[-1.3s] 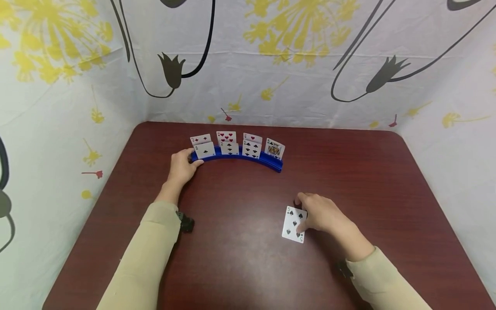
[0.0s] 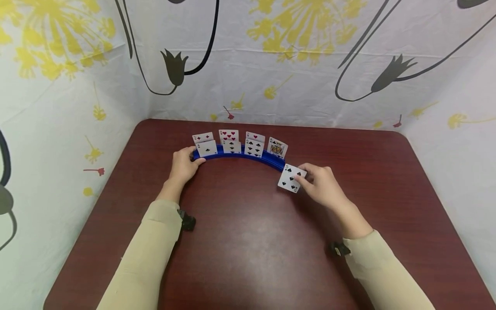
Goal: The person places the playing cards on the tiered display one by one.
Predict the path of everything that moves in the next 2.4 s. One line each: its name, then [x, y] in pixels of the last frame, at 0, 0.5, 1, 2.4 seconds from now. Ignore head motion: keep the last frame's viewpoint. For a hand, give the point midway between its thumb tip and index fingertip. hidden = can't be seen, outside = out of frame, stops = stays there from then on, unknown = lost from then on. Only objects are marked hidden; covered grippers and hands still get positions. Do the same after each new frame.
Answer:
five of spades playing card: [291, 178] [289, 168] [281, 162] hidden
right hand: [299, 175] [296, 164] [290, 157] unknown

